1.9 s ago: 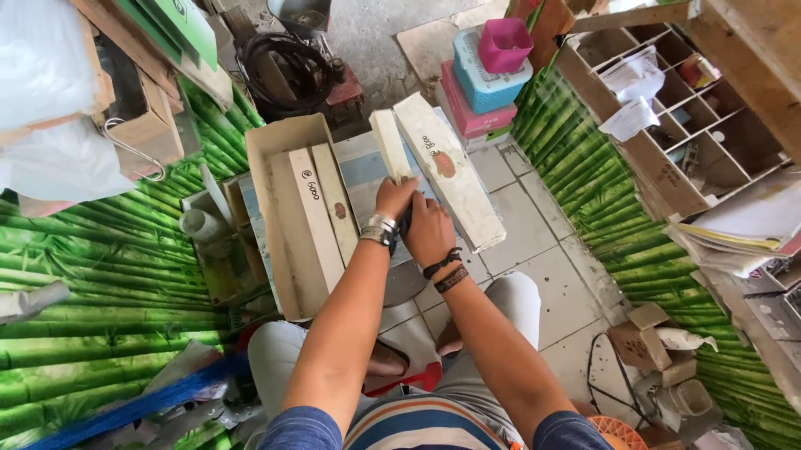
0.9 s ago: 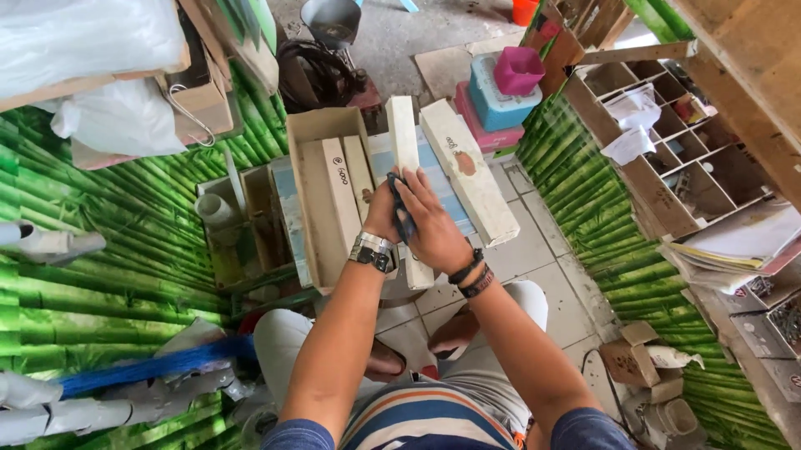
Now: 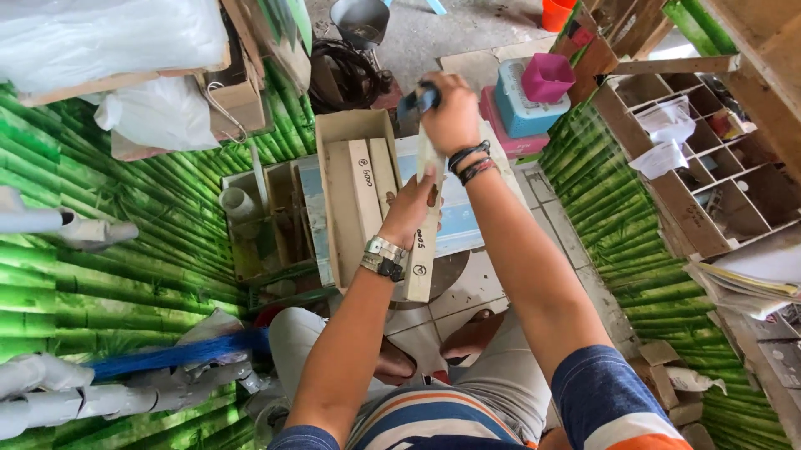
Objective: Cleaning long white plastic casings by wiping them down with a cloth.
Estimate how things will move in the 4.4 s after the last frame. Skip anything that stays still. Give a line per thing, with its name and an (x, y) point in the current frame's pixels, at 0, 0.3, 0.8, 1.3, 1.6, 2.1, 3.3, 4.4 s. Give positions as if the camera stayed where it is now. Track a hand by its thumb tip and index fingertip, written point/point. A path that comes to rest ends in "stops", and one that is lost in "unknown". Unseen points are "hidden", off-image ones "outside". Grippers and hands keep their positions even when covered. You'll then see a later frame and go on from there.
narrow long white box: (427, 200) (421, 191) (412, 184) (406, 186) (400, 174) (395, 165) (403, 175) (436, 183)
dark blue cloth: (419, 103) (441, 109) (428, 143) (417, 171) (420, 192) (440, 235) (418, 177) (431, 158)
left hand: (433, 163)/(430, 198) (425, 158)/(422, 198) (410, 151)/(405, 171) (411, 160)/(415, 162) (396, 153)/(396, 149) (381, 134)/(398, 152) (414, 152)/(416, 161) (425, 161)/(444, 160)
right hand: (434, 94)/(419, 81) (440, 103)/(432, 84) (414, 131)/(424, 132) (408, 179)/(420, 158) (405, 210)/(417, 191) (411, 219)/(414, 225) (414, 158)/(420, 159) (440, 173)/(432, 141)

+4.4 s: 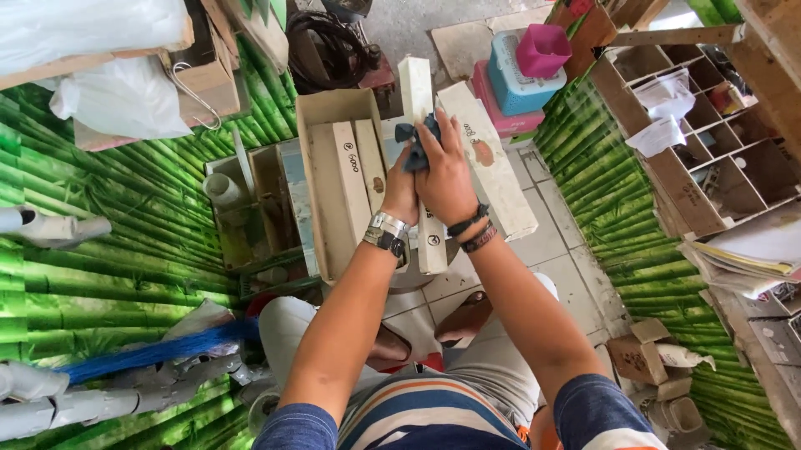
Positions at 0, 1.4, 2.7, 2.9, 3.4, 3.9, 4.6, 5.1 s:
narrow long white box: (424, 167) (433, 169) (422, 150) (433, 149) (428, 168) (430, 179) (435, 184) (441, 196)
dark blue cloth: (418, 141) (420, 155) (461, 236) (467, 233) (448, 246) (450, 193) (459, 151) (496, 101)
left hand: (412, 145)/(432, 144) (376, 137)/(437, 136) (405, 122)/(431, 135) (429, 125)/(433, 139) (446, 159)/(412, 142) (446, 162)/(419, 155) (453, 178)/(428, 162) (459, 186)/(438, 206)
right hand: (428, 157)/(419, 124) (420, 175)/(410, 149) (478, 214)/(463, 210) (464, 221)/(451, 221) (452, 214)/(432, 219) (454, 180)/(439, 189) (450, 126)/(436, 134) (478, 73)/(462, 96)

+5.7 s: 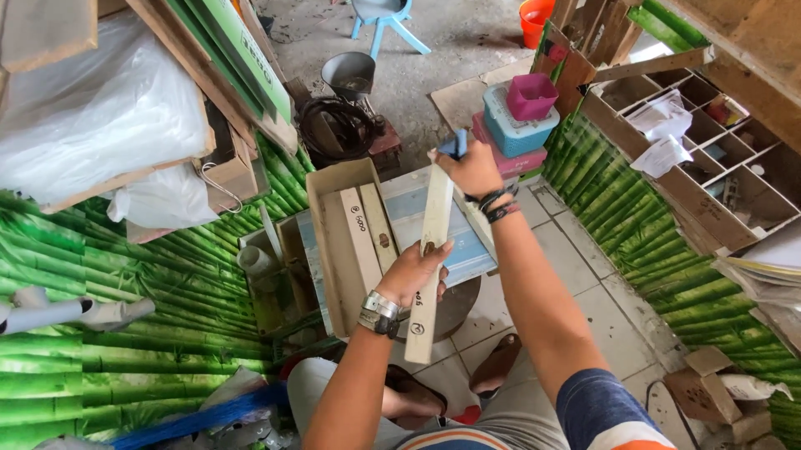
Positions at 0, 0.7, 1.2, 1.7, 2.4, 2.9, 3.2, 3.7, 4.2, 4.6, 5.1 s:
narrow long white box: (432, 252) (428, 250) (435, 250) (431, 243) (395, 231) (382, 239) (386, 241) (385, 239) (383, 238) (386, 236) (383, 230)
dark blue cloth: (456, 146) (429, 179) (438, 201) (449, 164) (414, 231) (397, 256) (396, 261) (396, 273) (392, 280) (393, 274) (393, 267)
left hand: (455, 242)/(441, 257) (418, 215)/(418, 207) (419, 211)/(430, 211) (433, 224)/(440, 244) (392, 209)/(399, 228) (381, 216)/(370, 228) (385, 217)/(372, 228) (385, 219)/(372, 228) (389, 212)/(372, 222) (398, 213)/(366, 204) (390, 208)/(362, 199)
right hand: (435, 156)/(447, 157) (415, 192)/(422, 166) (427, 221)/(426, 202) (445, 159)/(446, 158) (408, 235)/(408, 249) (397, 268)/(401, 255) (396, 276)/(403, 255) (396, 293)/(401, 264) (393, 303)/(403, 265) (397, 302)/(407, 266) (395, 291)/(404, 259)

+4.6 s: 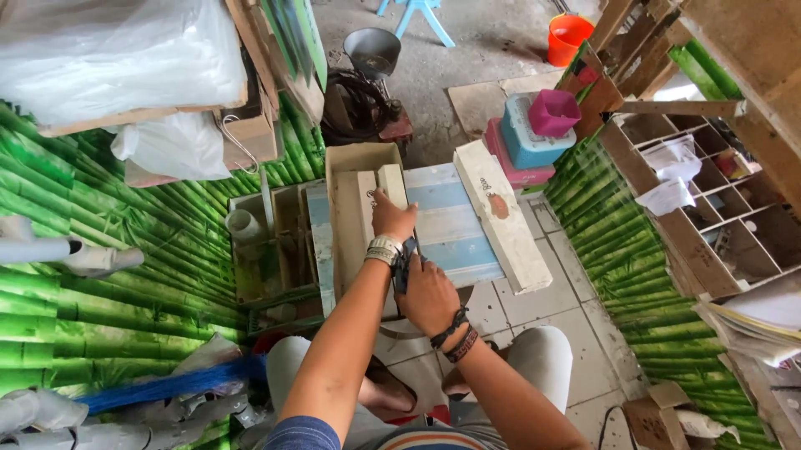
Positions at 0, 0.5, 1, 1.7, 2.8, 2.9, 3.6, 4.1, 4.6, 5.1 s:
wide long white box marked 8000: (501, 212) (501, 212) (501, 212) (501, 212) (501, 212) (501, 212) (501, 212) (497, 208) (471, 210) (472, 206)
dark blue cloth: (403, 265) (403, 258) (400, 268) (395, 269) (394, 273) (393, 275) (463, 232) (491, 233) (477, 233) (462, 244)
left hand: (414, 204)/(381, 189) (408, 197)/(379, 183) (405, 191)/(383, 192) (392, 202)/(369, 203) (397, 216)/(364, 215) (392, 218)/(360, 216) (416, 203)/(374, 192) (421, 212)/(373, 202) (475, 211)/(452, 195) (472, 195)/(471, 174)
right hand: (403, 294)/(417, 259) (402, 283)/(415, 251) (404, 280)/(412, 257) (411, 270)/(408, 263) (405, 265)/(398, 248) (404, 265)/(397, 246) (469, 240)/(471, 217) (506, 230)/(515, 225) (480, 232)/(488, 229) (476, 253)/(487, 223)

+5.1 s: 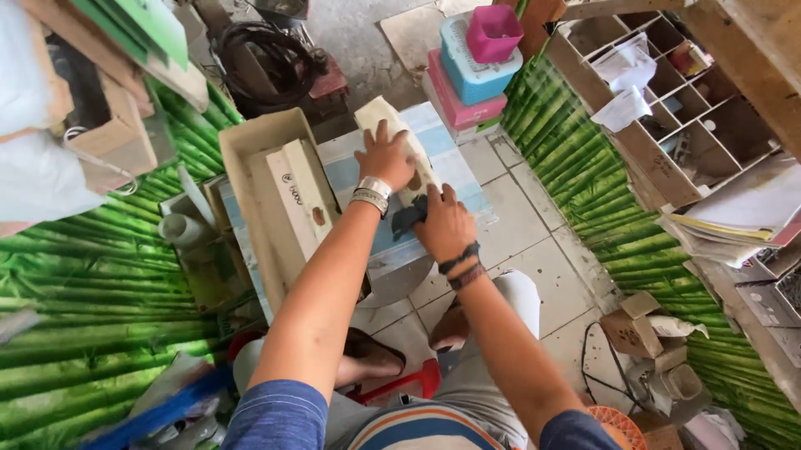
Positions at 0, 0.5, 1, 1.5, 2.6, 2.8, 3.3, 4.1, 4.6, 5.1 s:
wide long white box marked 8000: (411, 172) (412, 175) (415, 183) (410, 183) (408, 190) (411, 193) (420, 198) (421, 198) (418, 193) (422, 186)
dark blue cloth: (407, 217) (411, 224) (419, 228) (421, 218) (424, 211) (425, 215) (443, 215) (443, 214) (439, 220) (436, 214)
left hand: (411, 158)/(406, 134) (420, 167)/(425, 159) (395, 206)/(433, 170) (391, 207)/(424, 171) (410, 171)/(387, 148) (407, 165)/(386, 139) (388, 174)/(367, 148) (390, 167)/(369, 141) (396, 157)/(371, 140) (409, 148)/(352, 150)
right hand: (423, 225)/(430, 188) (432, 219)/(429, 191) (441, 214)/(442, 194) (444, 214)/(444, 187) (443, 214)/(431, 177) (443, 220)/(435, 185) (457, 213)/(449, 184) (459, 215)/(448, 186) (452, 232)/(442, 182) (451, 225)/(449, 182)

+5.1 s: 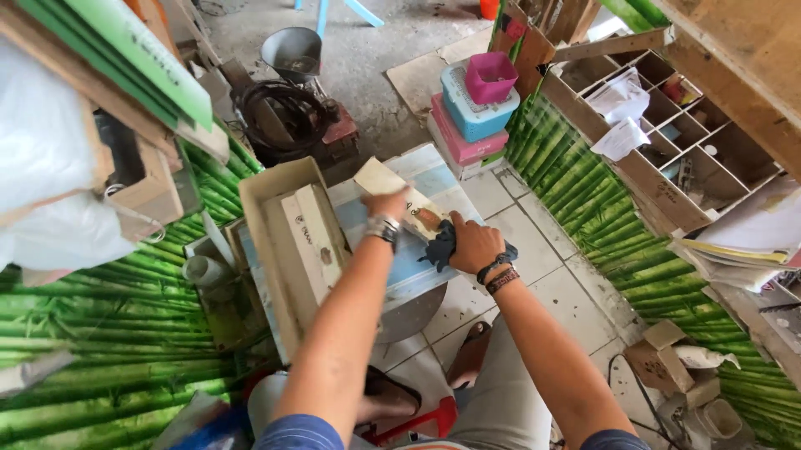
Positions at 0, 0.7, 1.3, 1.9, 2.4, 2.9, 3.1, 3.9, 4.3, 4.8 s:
wide long white box marked 8000: (425, 219) (436, 236) (415, 284) (407, 299) (412, 296) (413, 298) (416, 295) (381, 305) stops
dark blue cloth: (441, 245) (447, 259) (424, 256) (405, 215) (409, 201) (413, 196) (412, 193) (350, 235) (365, 291) (348, 266)
left hand: (413, 183)/(360, 187) (453, 210)/(430, 217) (406, 262)/(425, 259) (400, 283)/(417, 275) (409, 285)/(425, 271) (402, 276)/(425, 274) (410, 283)/(425, 278) (328, 264)/(381, 257) (359, 254)/(391, 251) (363, 262)/(401, 269)
right hand: (455, 255)/(452, 214) (450, 274)/(460, 234) (427, 269)/(433, 275) (393, 213)/(402, 207) (398, 207)/(399, 192) (407, 192)/(409, 178) (411, 189)/(416, 172) (370, 259)/(345, 230) (392, 313)/(380, 302) (358, 273)/(350, 261)

